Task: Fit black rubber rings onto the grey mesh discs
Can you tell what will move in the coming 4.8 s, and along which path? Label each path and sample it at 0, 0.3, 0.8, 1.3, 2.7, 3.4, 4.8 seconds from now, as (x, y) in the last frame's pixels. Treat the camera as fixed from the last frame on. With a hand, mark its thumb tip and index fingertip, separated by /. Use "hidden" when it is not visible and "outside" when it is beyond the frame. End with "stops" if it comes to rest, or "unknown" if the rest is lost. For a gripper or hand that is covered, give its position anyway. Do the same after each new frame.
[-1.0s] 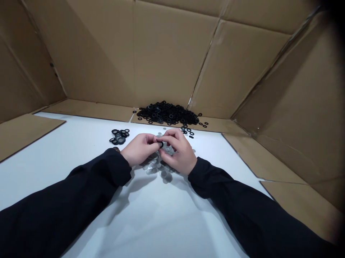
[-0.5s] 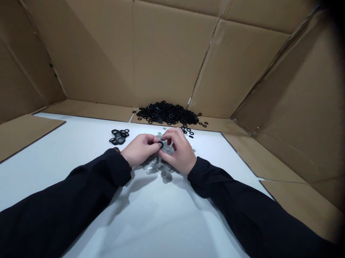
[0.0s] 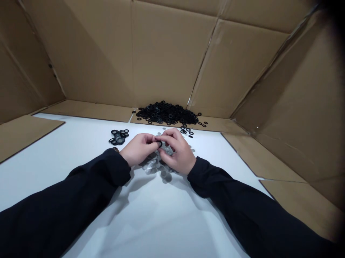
black rubber ring: hidden hidden hidden hidden (176, 140) (155, 143) (157, 140)
left hand: (161, 145)/(159, 148) (162, 146)/(158, 148) (162, 146)/(158, 149) (162, 146)/(159, 148) (130, 131)/(132, 129) (157, 141)/(156, 146) (159, 143)/(158, 147)
right hand: (162, 150)/(156, 139) (161, 149)/(158, 140) (160, 149)/(159, 140) (160, 150)/(158, 140) (176, 140)/(175, 139) (164, 149)/(162, 146) (159, 143)/(160, 144)

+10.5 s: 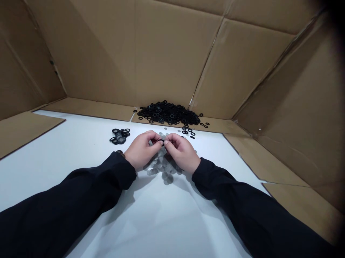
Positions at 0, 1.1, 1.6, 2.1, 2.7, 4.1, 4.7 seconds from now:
black rubber ring: (162, 143) (163, 144) (163, 145) (162, 145) (158, 145) stops
left hand: (163, 142)/(161, 145) (166, 144)/(166, 146) (166, 144)/(164, 147) (164, 144)/(163, 147) (163, 146)/(159, 150) (160, 150)/(153, 154) (158, 151)/(156, 151)
right hand: (165, 142)/(166, 145) (166, 150)/(159, 140) (167, 149)/(159, 139) (165, 151)/(157, 140) (160, 151)/(154, 142) (157, 155)/(155, 146) (159, 153)/(155, 143)

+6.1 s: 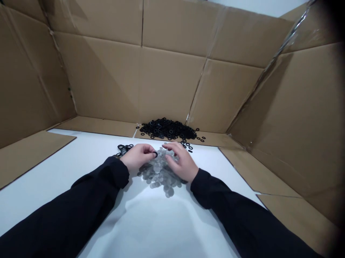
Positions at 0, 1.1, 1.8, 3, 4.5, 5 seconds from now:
black rubber ring: hidden (170, 158) (162, 157) stops
left hand: (159, 157)/(156, 159) (158, 154)/(157, 156) (164, 156)/(161, 161) stops
right hand: (167, 160)/(161, 148) (173, 157)/(172, 158) (173, 161)/(172, 159) (165, 158)/(167, 157) (164, 157)/(167, 161) (164, 156)/(166, 161)

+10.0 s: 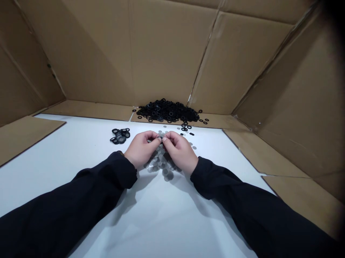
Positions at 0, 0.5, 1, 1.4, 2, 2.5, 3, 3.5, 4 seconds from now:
black rubber ring: (162, 138) (160, 137) (161, 140) (161, 138) (162, 140) (164, 142) (163, 142) (144, 131) hidden
left hand: (164, 139)/(159, 143) (164, 138)/(160, 144) (166, 142)/(162, 146) (165, 139)/(161, 143) (167, 140)/(162, 144) (168, 142)/(166, 145) (167, 143)/(163, 147) (145, 130)/(147, 132) (130, 132)/(131, 135)
right hand: (163, 139)/(165, 144) (164, 137)/(164, 141) (164, 138)/(164, 143) (164, 140)/(165, 143) (161, 148)/(164, 137) (165, 148)/(158, 139) (165, 147)/(159, 139) (187, 131)/(184, 125) (187, 133)/(185, 132)

